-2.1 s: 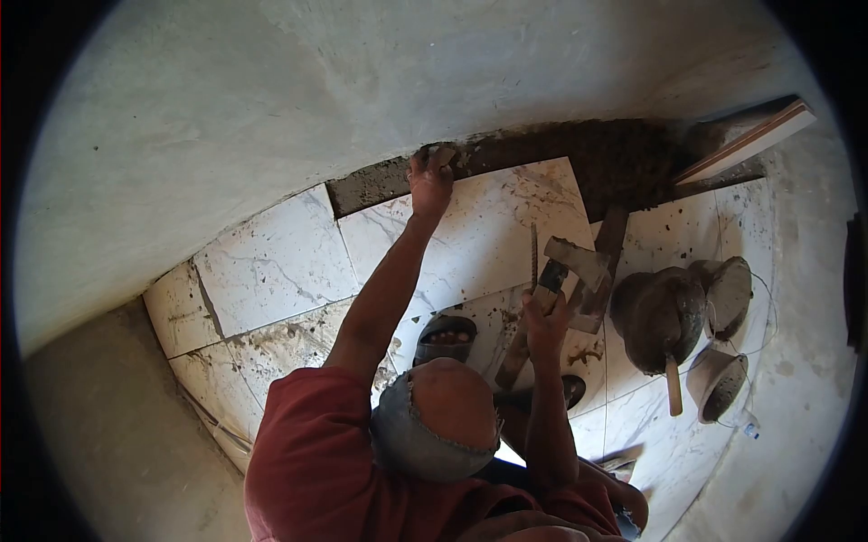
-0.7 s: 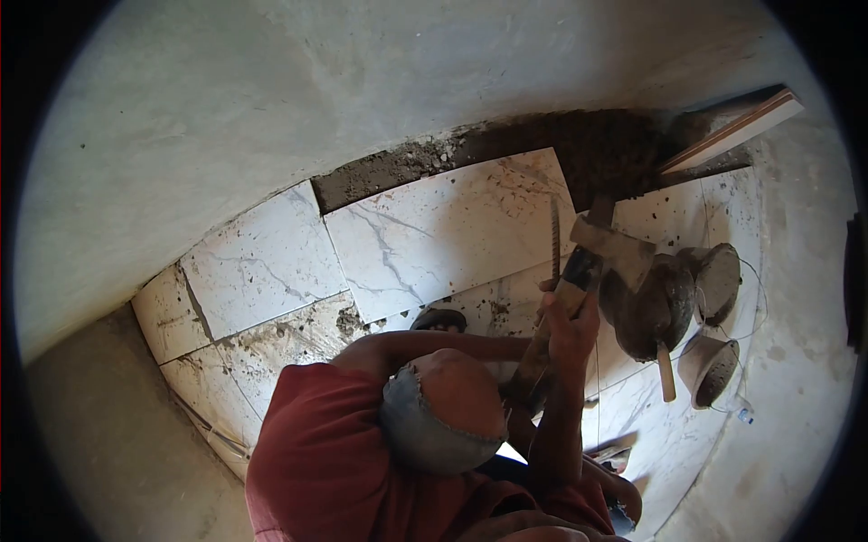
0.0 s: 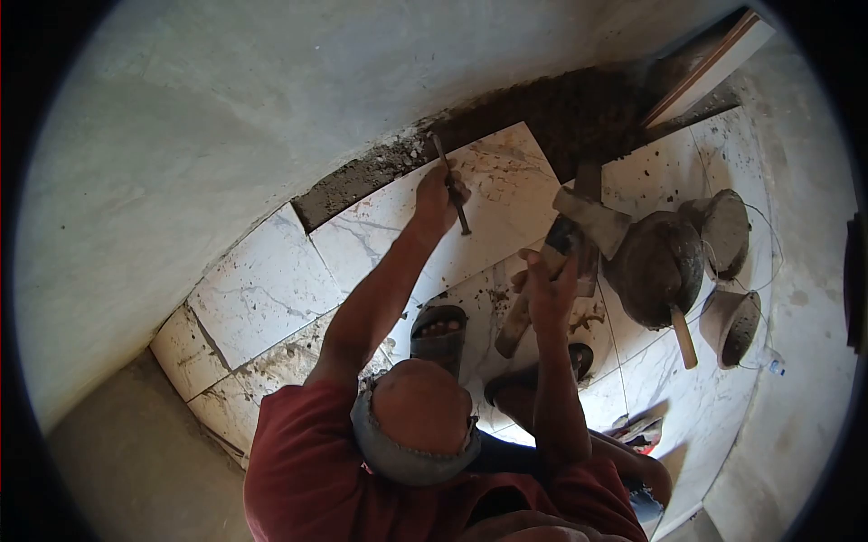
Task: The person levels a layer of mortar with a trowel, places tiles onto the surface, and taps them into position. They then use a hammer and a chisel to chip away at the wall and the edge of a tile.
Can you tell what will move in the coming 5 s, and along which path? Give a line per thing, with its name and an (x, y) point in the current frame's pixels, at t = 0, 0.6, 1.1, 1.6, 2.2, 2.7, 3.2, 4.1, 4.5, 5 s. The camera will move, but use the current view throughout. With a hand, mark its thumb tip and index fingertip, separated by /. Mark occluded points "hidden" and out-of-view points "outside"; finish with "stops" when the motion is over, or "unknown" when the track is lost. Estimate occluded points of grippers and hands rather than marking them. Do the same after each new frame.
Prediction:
hatchet with wooden handle: (559, 247) (536, 246) (482, 249) (477, 260) (480, 282) (497, 319) (506, 203) (495, 225) (509, 275) (524, 248)
thin metal chisel: (452, 186) (445, 173) (442, 173) (439, 169) (443, 169) (447, 166) (447, 167) (444, 174) (453, 172) (456, 172)
left hand: (441, 161)/(456, 161) (432, 140)/(448, 140) (428, 138)/(442, 139) (427, 140)/(442, 143) (430, 138)/(443, 142) (433, 134)/(444, 138) (432, 130)/(441, 133) (426, 136)/(440, 142) stops
right hand: (534, 254)/(542, 248) (518, 262)/(531, 238) (486, 261)/(497, 231) (492, 258)/(498, 230) (497, 272)/(507, 244) (509, 283)/(517, 256) (528, 214)/(526, 203) (519, 222)/(514, 210) (523, 250)/(516, 241) (537, 218)/(532, 208)

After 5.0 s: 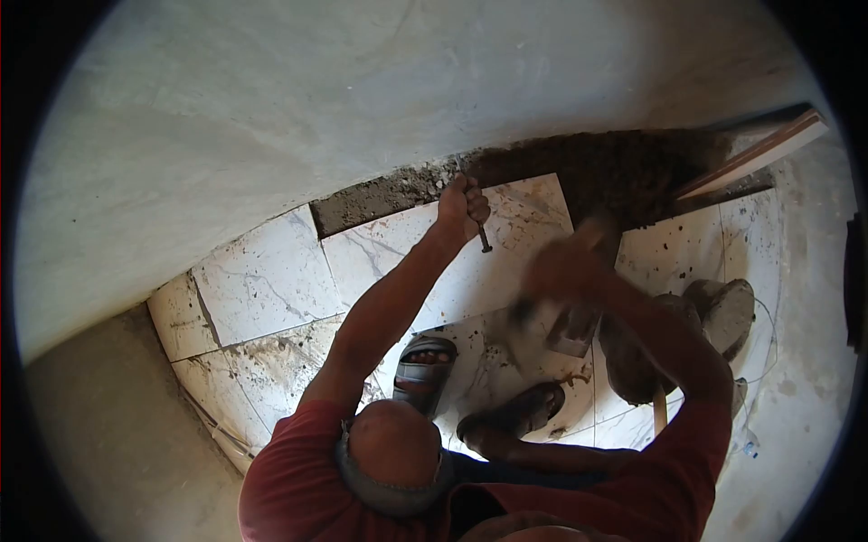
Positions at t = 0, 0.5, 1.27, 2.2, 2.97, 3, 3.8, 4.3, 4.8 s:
hatchet with wooden handle: (526, 308) (519, 293) (507, 373) (504, 316) (498, 372) (504, 368) (517, 256) (496, 311) (504, 321)
right hand: (546, 281)/(543, 270) (536, 299)/(536, 284) (535, 318)/(530, 306) (530, 305)/(526, 296) (518, 320)/(512, 312) (519, 318)/(512, 309) (533, 277)/(532, 268) (523, 293)/(521, 283) (536, 282)/(530, 271)

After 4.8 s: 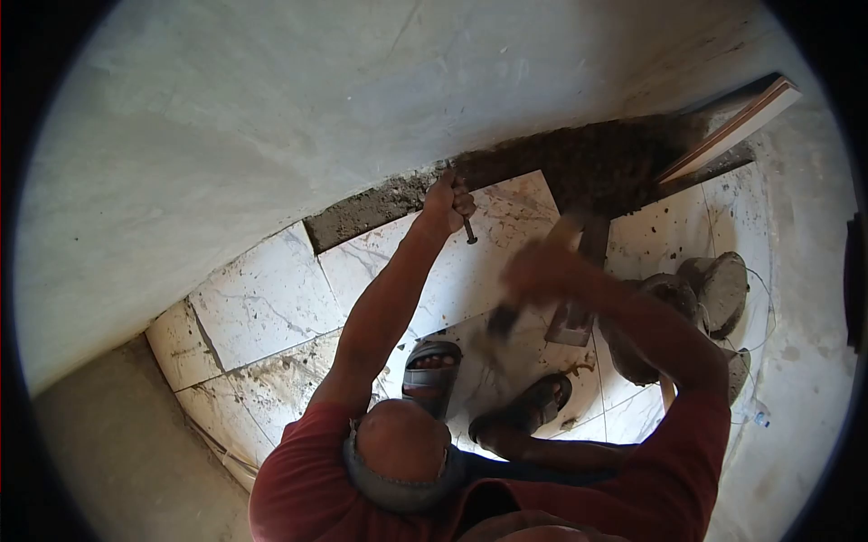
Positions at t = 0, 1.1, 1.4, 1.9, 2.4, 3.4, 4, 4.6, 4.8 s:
hatchet with wooden handle: (506, 316) (579, 351) (585, 356) (576, 369) (567, 348) (575, 362) (579, 360) (575, 366) (571, 370)
thin metal chisel: (462, 207) (464, 201) (470, 160) (457, 199) (545, 328) (549, 347) (555, 347) (549, 351) (549, 353)
left hand: (450, 165)/(458, 178) (451, 176)/(464, 185) (459, 145)/(461, 146) (461, 189)/(464, 197) (543, 341)/(556, 332) (445, 188)/(428, 170) (427, 189)/(427, 175) (430, 189)/(439, 171) (427, 184)/(433, 169)
right hand: (532, 274)/(526, 265) (593, 362)/(596, 340) (596, 367)/(602, 353) (590, 375)/(596, 364) (550, 360)/(554, 339) (559, 379)/(562, 368) (565, 380)/(567, 369) (560, 383)/(563, 373) (558, 386)/(563, 375)

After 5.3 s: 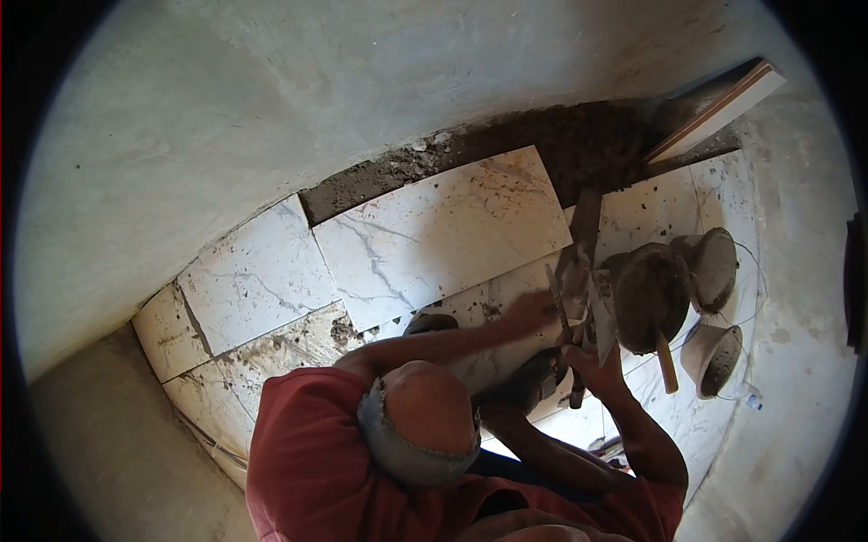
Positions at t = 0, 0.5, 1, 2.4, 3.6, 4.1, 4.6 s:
hatchet with wooden handle: (595, 332) (590, 330) (586, 329) (579, 334) (586, 330) (610, 325) (554, 272)
thin metal chisel: (560, 305) (559, 309) (556, 307) (555, 317) (560, 308) (584, 304) (538, 254)
left hand: (551, 303)/(555, 289) (441, 151)/(427, 138) (448, 153)/(439, 136) (447, 144)/(439, 134) (473, 149)/(467, 134) (524, 255)/(530, 253) (526, 254)/(537, 252)
right hand: (570, 347)/(578, 338) (569, 349)/(575, 339) (566, 348)/(568, 334) (563, 351)/(571, 343) (566, 347)/(574, 333) (588, 339)/(592, 329) (546, 294)/(552, 280)

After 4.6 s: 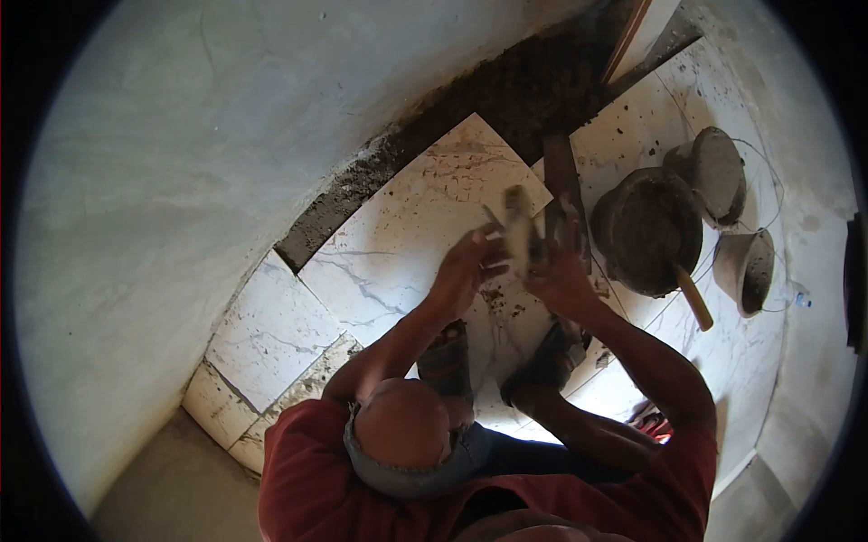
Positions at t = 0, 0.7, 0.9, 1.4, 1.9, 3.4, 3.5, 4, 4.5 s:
hatchet with wooden handle: (526, 244) (549, 203) (540, 211) (506, 213) (498, 200) (547, 230) (486, 190) (534, 214) (481, 188)
thin metal chisel: (502, 232) (426, 174) (432, 169) (448, 147) (450, 151) (446, 142) stops
left hand: (486, 237)/(503, 228) (409, 134)/(418, 129) (411, 129)/(420, 124) (421, 117)/(425, 120) stops
right hand: (523, 272)/(528, 252) (525, 219)/(527, 202) (521, 224)/(522, 209) (497, 218)/(487, 222) (489, 210)/(481, 220) (497, 200)/(491, 205) (479, 197)/(476, 203) (479, 209)/(476, 215) (458, 202)/(456, 204)

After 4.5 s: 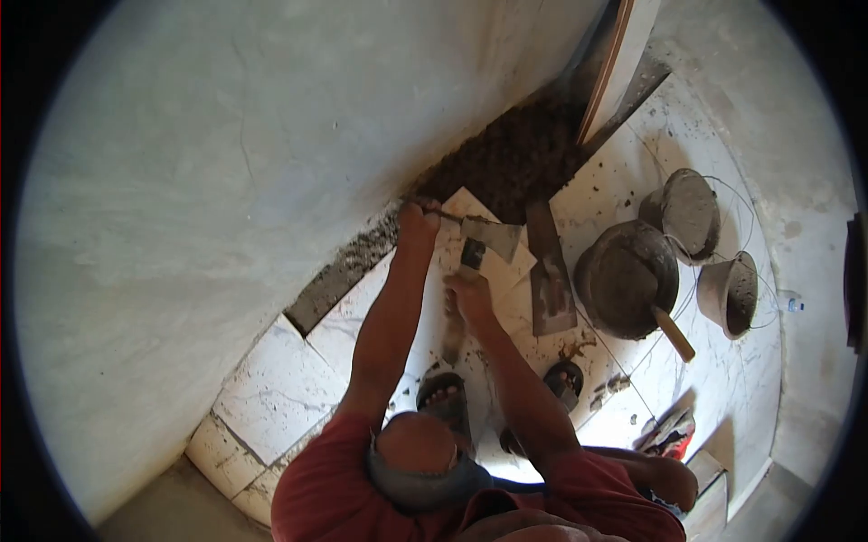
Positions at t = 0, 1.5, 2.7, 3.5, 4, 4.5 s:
hatchet with wooden handle: (471, 260) (501, 276) (514, 277) (509, 294) (550, 307) (550, 312)
thin metal chisel: (437, 213) (433, 210) (417, 194) (459, 269) (508, 276) (505, 284)
left hand: (419, 192)/(417, 194) (412, 194)/(411, 193) (401, 184)/(400, 180) (455, 269)/(465, 270) (416, 223)/(408, 205) (407, 214)/(402, 198)
right hand: (451, 274)/(449, 276) (462, 267)/(462, 274) (490, 291)/(489, 293) (471, 309)/(477, 305) (509, 314)/(516, 314) (510, 319)/(519, 318)

